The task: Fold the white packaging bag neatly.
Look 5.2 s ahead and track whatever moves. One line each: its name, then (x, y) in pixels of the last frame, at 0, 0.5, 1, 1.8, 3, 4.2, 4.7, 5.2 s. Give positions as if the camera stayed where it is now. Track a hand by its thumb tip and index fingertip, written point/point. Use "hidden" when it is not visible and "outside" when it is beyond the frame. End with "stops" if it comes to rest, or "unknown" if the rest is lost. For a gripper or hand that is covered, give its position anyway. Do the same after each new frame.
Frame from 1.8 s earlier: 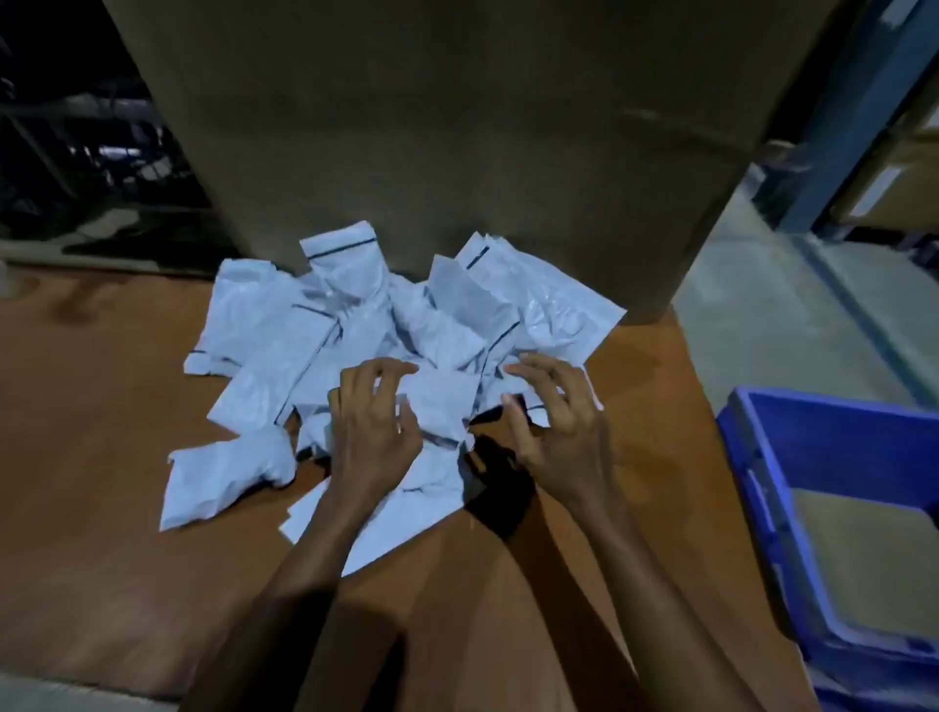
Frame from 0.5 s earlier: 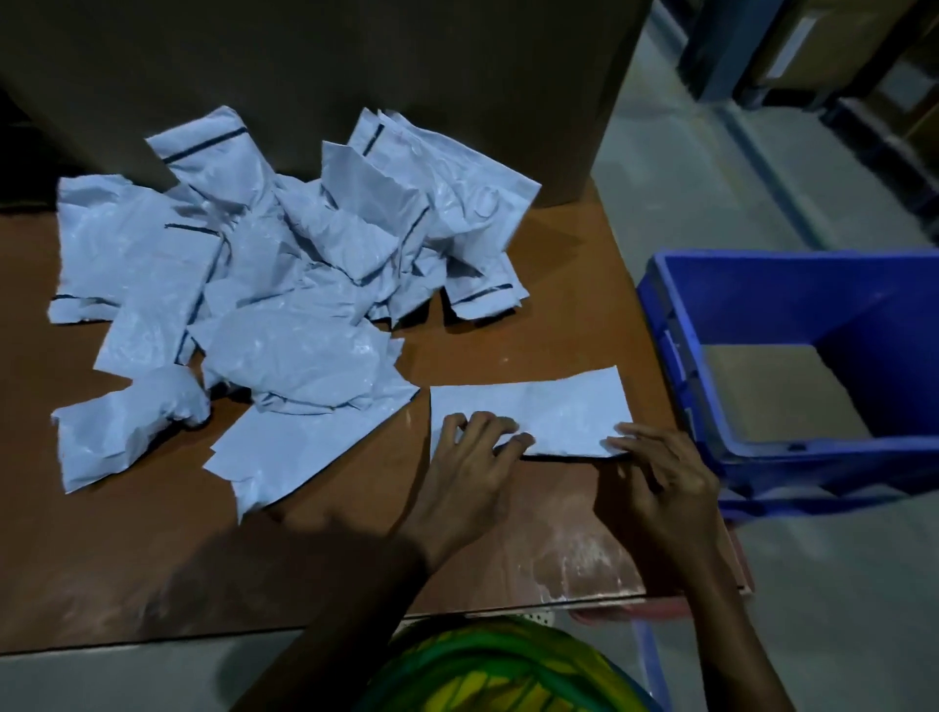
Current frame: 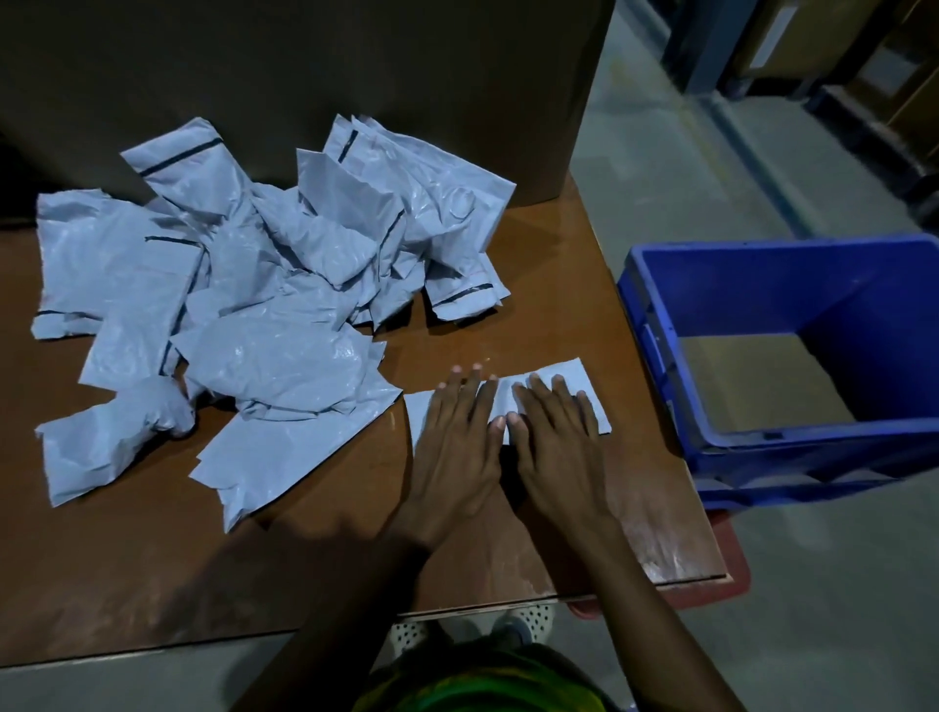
left hand: (498, 416)/(490, 376) (491, 426)/(482, 378) (490, 423)/(479, 380) (467, 410)/(469, 378) (484, 404)/(472, 358) (482, 384)/(479, 348) (481, 383)/(482, 345) (496, 395)/(491, 388)
right hand: (521, 418)/(522, 392) (514, 412)/(522, 368) (511, 412)/(520, 369) (505, 420)/(504, 404) (509, 394)/(516, 365) (516, 373)/(525, 339) (531, 369)/(537, 354) (532, 395)/(536, 380)

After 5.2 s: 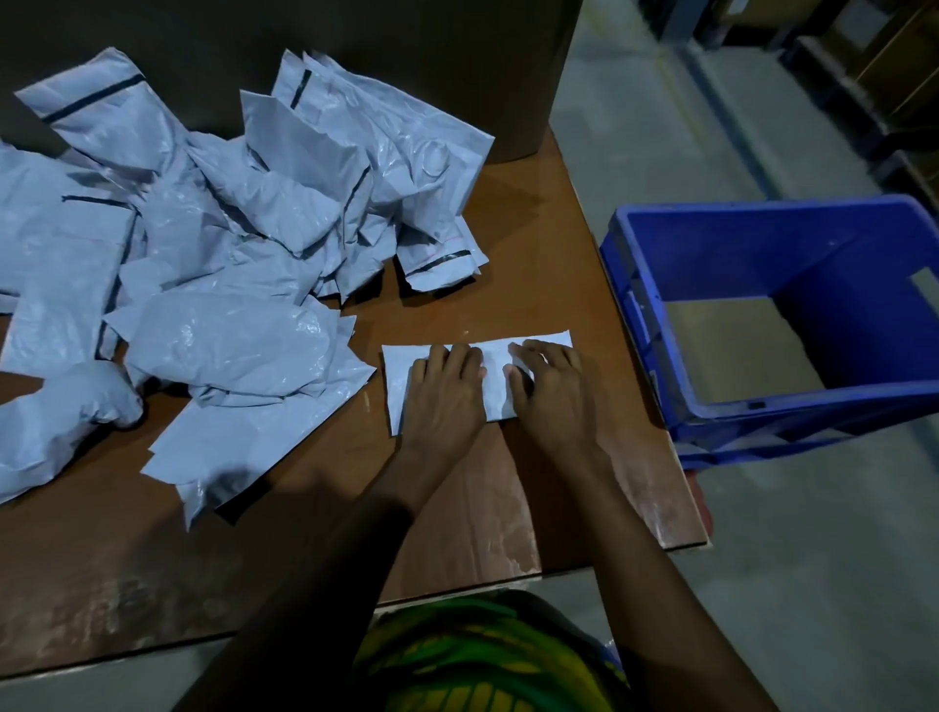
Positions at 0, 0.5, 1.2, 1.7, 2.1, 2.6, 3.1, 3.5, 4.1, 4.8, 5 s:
left hand: (477, 371)/(472, 363) (440, 405)/(433, 389) (468, 386)/(446, 330) (467, 383)/(455, 335) (464, 379)/(453, 330) (387, 425)/(419, 372) (403, 364)/(388, 345) (476, 416)/(485, 378) (479, 424)/(497, 385) (437, 426)/(460, 408) (437, 422)/(442, 417)
right hand: (514, 369)/(519, 353) (515, 394)/(524, 372) (488, 380)/(495, 338) (488, 379)/(500, 338) (505, 370)/(519, 327) (580, 407)/(565, 367) (579, 356)/(588, 335) (527, 392)/(527, 374) (534, 393)/(525, 382) (517, 425)/(517, 411) (508, 420)/(507, 407)

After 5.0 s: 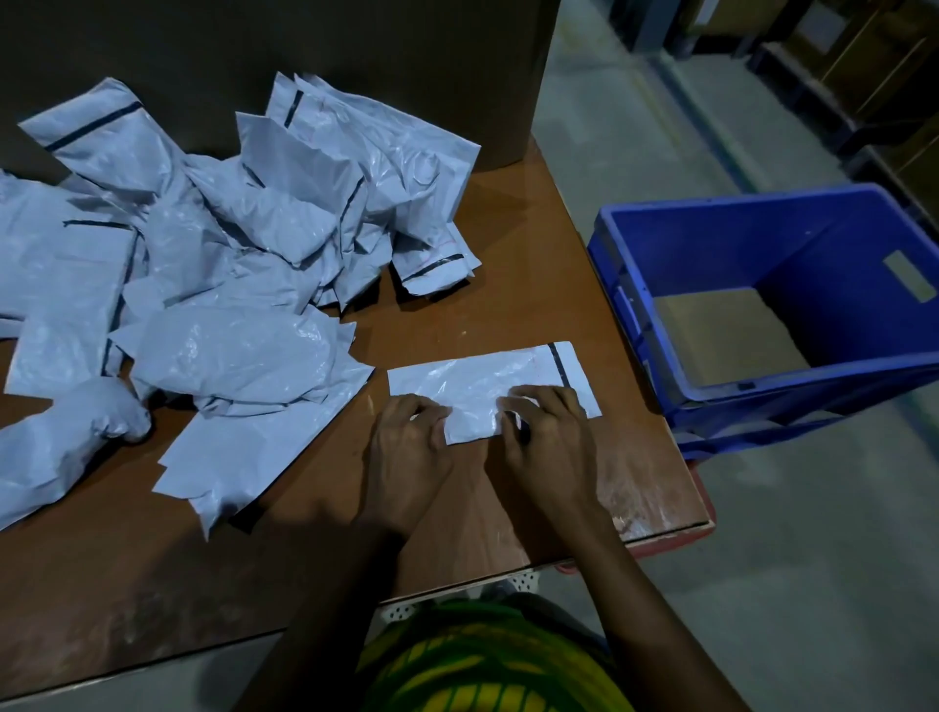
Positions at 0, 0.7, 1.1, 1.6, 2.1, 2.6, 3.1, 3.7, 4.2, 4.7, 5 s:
left hand: (440, 419)/(444, 415) (431, 395)/(423, 358) (437, 405)/(429, 363) (438, 409)/(429, 364) (448, 406)/(434, 366) (460, 392)/(460, 351) (459, 395)/(459, 354) (461, 393)/(455, 351) (467, 401)/(458, 359) (433, 384)/(423, 346) (428, 410)/(421, 370)
right hand: (509, 414)/(507, 402) (464, 402)/(455, 365) (460, 399)/(453, 363) (444, 381)/(449, 343) (483, 390)/(497, 346) (485, 389)/(495, 345) (487, 374)/(495, 335) (484, 374)/(492, 334) (495, 398)/(501, 358) (475, 390)/(484, 346) (475, 408)/(478, 366)

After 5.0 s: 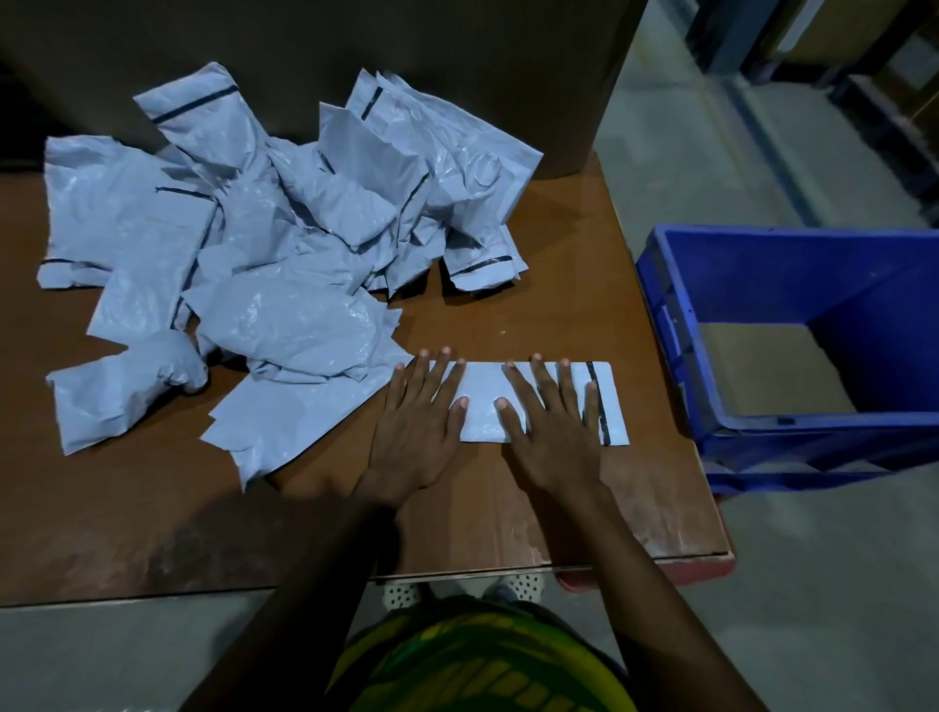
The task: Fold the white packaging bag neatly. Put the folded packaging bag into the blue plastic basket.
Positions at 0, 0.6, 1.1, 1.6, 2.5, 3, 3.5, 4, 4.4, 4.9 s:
white packaging bag: (514, 401) (514, 390) (517, 402) (513, 396) (502, 418) (564, 405) (691, 354) (808, 310) (725, 347) (685, 348)
left hand: (460, 402)/(457, 362) (478, 416)/(476, 395) (479, 358)/(441, 334) (499, 402)/(495, 360) (504, 417)/(481, 383) (514, 387)/(539, 376) (608, 291)/(645, 286) (720, 260)/(760, 263) (691, 304)/(698, 317) (666, 326)/(660, 319)
right hand: (505, 405)/(513, 365) (556, 431)/(561, 400) (577, 374)/(588, 341) (521, 394)/(524, 358) (551, 405)/(555, 386) (613, 450)/(623, 400) (749, 374)/(761, 355) (824, 359)/(822, 348) (727, 381)/(737, 371) (693, 385)/(689, 392)

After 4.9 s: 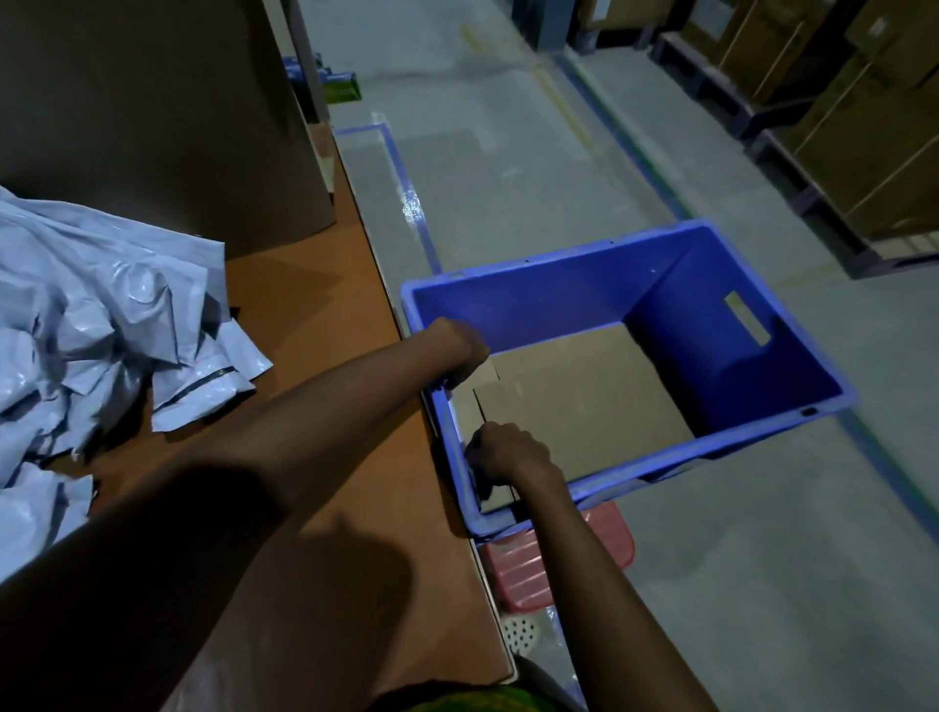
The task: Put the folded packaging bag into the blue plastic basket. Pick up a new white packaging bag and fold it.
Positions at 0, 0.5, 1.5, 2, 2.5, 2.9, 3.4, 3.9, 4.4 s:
white packaging bag: (32, 286) (32, 286) (32, 286) (32, 286) (32, 286) (32, 286) (23, 300) (30, 270) (261, 440)
left hand: (452, 385)/(447, 377) (439, 348)/(473, 340) (446, 387)/(443, 387) (455, 380)/(450, 368) (469, 340)/(490, 330) (216, 410)/(244, 383) (28, 373)/outside outside outside/(28, 585)
right hand: (476, 457)/(484, 457) (517, 385)/(515, 385) (483, 458)/(482, 447) (491, 472)/(484, 463) (512, 398)/(507, 388) (367, 385)/(352, 374) (45, 356)/(38, 348) outside/(18, 332) (201, 441)/(224, 437)

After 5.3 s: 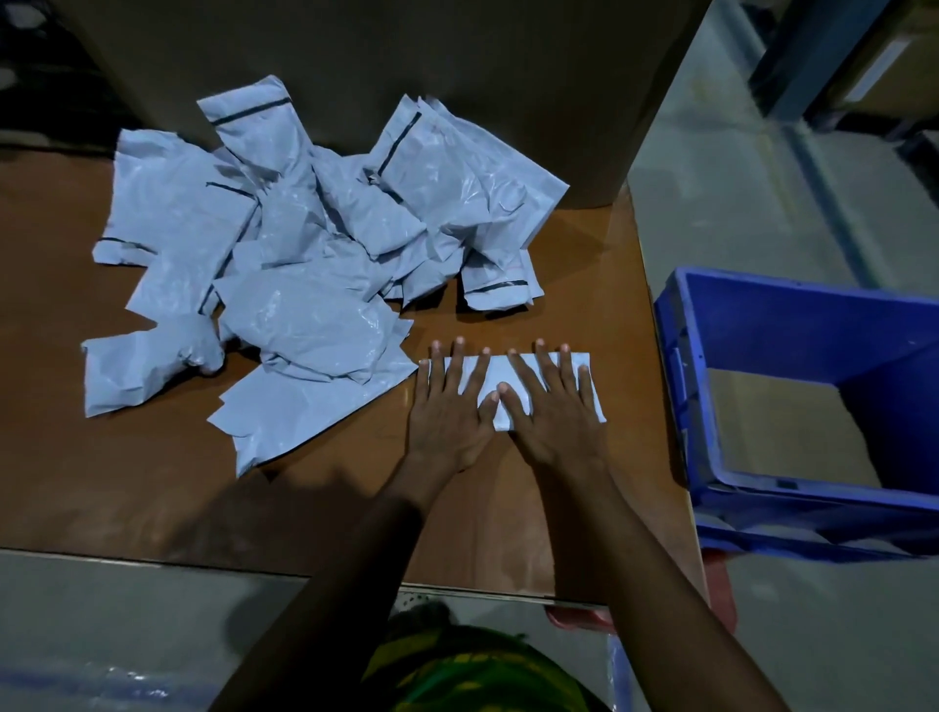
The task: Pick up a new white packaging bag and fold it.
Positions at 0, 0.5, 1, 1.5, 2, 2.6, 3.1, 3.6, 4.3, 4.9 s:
left hand: (493, 392)/(480, 351) (492, 398)/(480, 355) (460, 394)/(453, 357) (480, 388)/(469, 350) (507, 384)/(500, 344) (483, 397)/(478, 358) (488, 382)/(482, 340) (487, 389)/(481, 350) (466, 400)/(454, 371) (433, 442)/(457, 417)
right hand: (508, 393)/(521, 350) (508, 398)/(522, 359) (489, 391)/(493, 354) (531, 381)/(551, 344) (533, 382)/(551, 344) (502, 390)/(511, 351) (513, 377)/(523, 342) (509, 387)/(522, 349) (528, 396)/(540, 359) (526, 438)/(527, 401)

